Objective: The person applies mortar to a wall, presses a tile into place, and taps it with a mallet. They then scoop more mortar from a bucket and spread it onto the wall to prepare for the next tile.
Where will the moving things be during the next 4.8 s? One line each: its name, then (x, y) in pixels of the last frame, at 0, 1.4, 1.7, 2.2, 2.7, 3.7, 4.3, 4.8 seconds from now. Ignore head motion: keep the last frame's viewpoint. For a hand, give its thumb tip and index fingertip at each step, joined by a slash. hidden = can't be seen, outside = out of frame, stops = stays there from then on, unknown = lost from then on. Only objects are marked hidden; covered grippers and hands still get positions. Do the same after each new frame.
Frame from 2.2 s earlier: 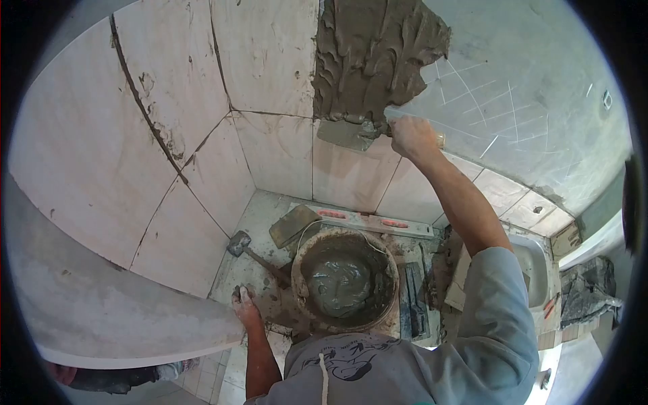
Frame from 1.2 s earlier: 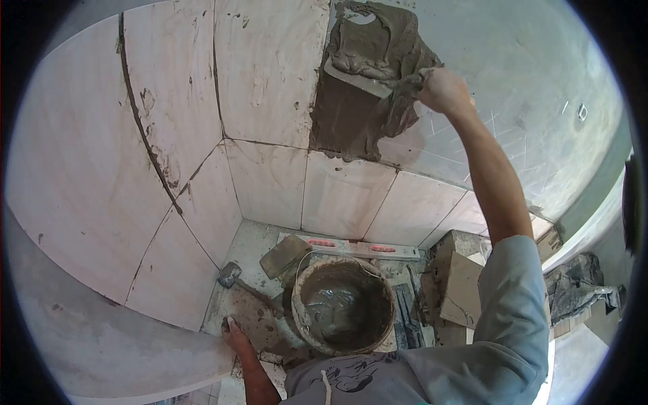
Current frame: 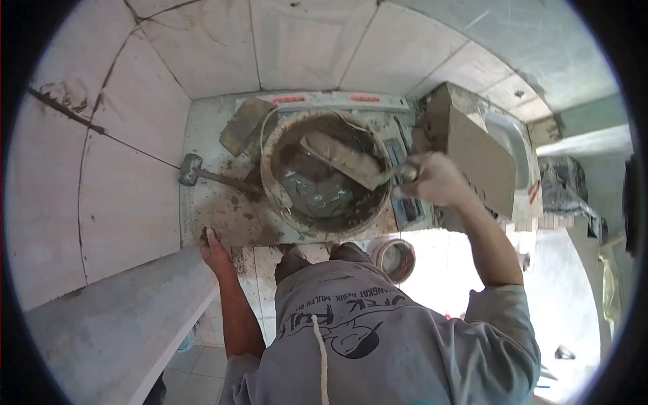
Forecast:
steel mortar trowel with wooden handle: (364, 172) (386, 230) (408, 247) (377, 219) (437, 169) (347, 8) outside hidden
left hand: (209, 229)/(209, 231) (299, 213)/(265, 218) (294, 212)/(261, 219) (293, 210)/(257, 222) (292, 213)/(261, 217) (208, 228)/(212, 227) (229, 233)/(227, 234) (223, 242)/(221, 244)
right hand: (406, 190)/(403, 174) (402, 247)/(391, 256) (424, 264)/(412, 272) (401, 239)/(412, 228) (473, 194)/(478, 173) (391, 29)/(402, 27) outside unknown

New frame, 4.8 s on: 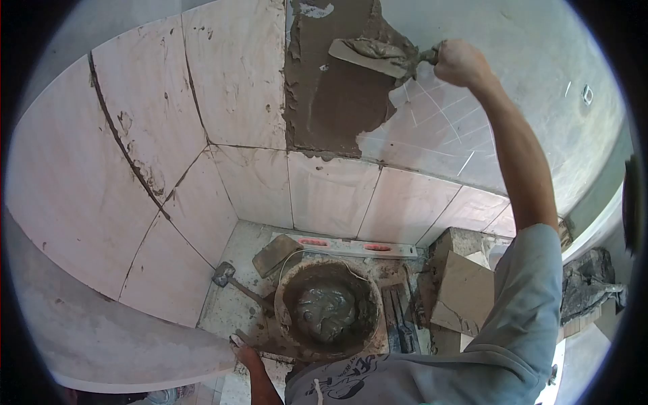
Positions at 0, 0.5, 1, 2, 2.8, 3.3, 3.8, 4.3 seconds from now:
steel mortar trowel with wooden handle: (395, 63) (380, 175) (352, 297) (376, 327) (408, 357) (409, 213) (417, 112) (414, 53)
left hand: (233, 336)/(231, 338) (231, 342)/(229, 345) (231, 331)/(232, 333) (264, 309)/(256, 302) (290, 301)/(264, 295) (267, 310)/(254, 305) (212, 347)/(210, 348) (224, 339)/(226, 338)
right hand: (447, 66)/(442, 63) (471, 6)/outside (375, 318)/(372, 303) (383, 352)/(380, 355) (421, 379)/(413, 375) (451, 221)/(454, 215) (455, 113)/(458, 113) (460, 63)/(469, 56)

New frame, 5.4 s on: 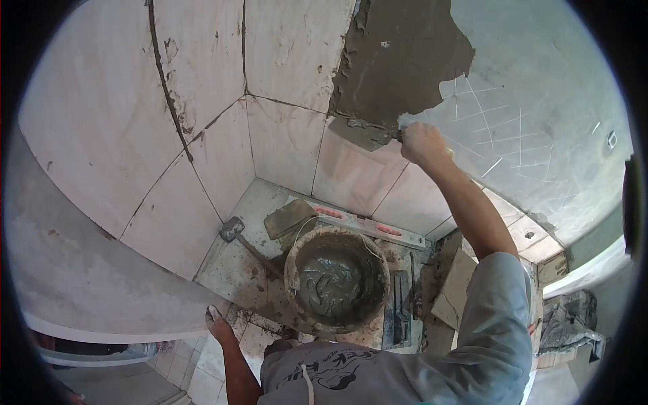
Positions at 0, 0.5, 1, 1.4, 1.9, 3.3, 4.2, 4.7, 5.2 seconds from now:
steel mortar trowel with wooden handle: (380, 136) (375, 125) (388, 84) (416, 16) (447, 169) (432, 272) (373, 161) (356, 167) (391, 173)
left hand: (210, 306)/(210, 308) (214, 307)/(215, 307) (212, 306)/(215, 307) (210, 310)/(216, 310) (215, 314)/(215, 316) (267, 300)/(255, 297) (217, 277)/(214, 276) (201, 282)/(199, 282) (210, 260)/(205, 260)
right hand: (412, 143)/(408, 140) (405, 121)/(402, 120) (431, 80)/(429, 80) (462, 23)/(463, 22) (456, 209)/(460, 198) (424, 303)/(420, 298) (382, 183)/(391, 188) (352, 194)/(358, 201) (374, 192)/(373, 203)

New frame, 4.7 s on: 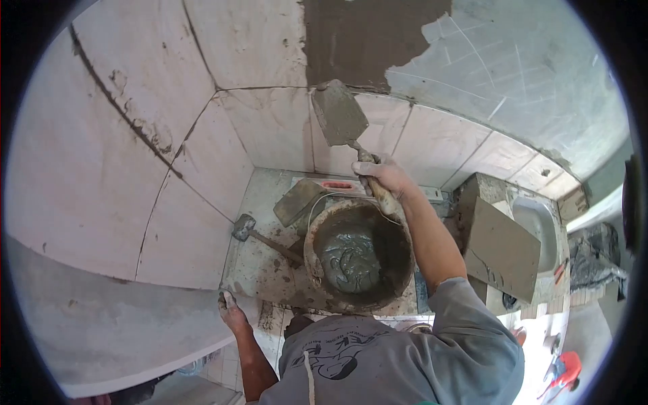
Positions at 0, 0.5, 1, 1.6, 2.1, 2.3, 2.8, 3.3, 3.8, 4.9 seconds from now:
steel mortar trowel with wooden handle: (351, 137) (391, 135) (334, 123) (316, 123) (417, 278) (408, 290) (423, 310) (403, 275) (409, 244) (432, 234)
left hand: (226, 291)/(225, 291) (228, 268)/(224, 268) (216, 266)/(214, 264) (220, 270)/(219, 265) (237, 258)/(237, 253) (253, 253)/(250, 251) (259, 250)/(255, 247) (254, 243)/(249, 240) (233, 243)/(230, 239) (245, 236)/(238, 233)
right hand: (355, 168)/(362, 173) (377, 160)/(379, 172) (317, 148)/(320, 159) (306, 158)/(310, 163) (422, 298)/(433, 289) (431, 319)/(438, 312) (445, 326)/(448, 327) (435, 283)/(441, 272) (443, 253)/(444, 240) (471, 243)/(472, 224)

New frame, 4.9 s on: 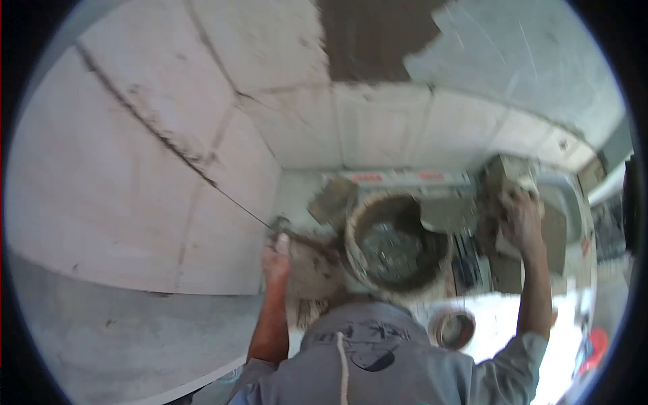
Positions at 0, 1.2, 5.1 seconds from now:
steel mortar trowel with wooden handle: (468, 215) (430, 221) (447, 231)
left hand: (285, 236)/(277, 234) (319, 243)/(310, 240) outside
right hand: (505, 219)/(504, 200) (452, 218)/(451, 213) (343, 128)/(345, 134)

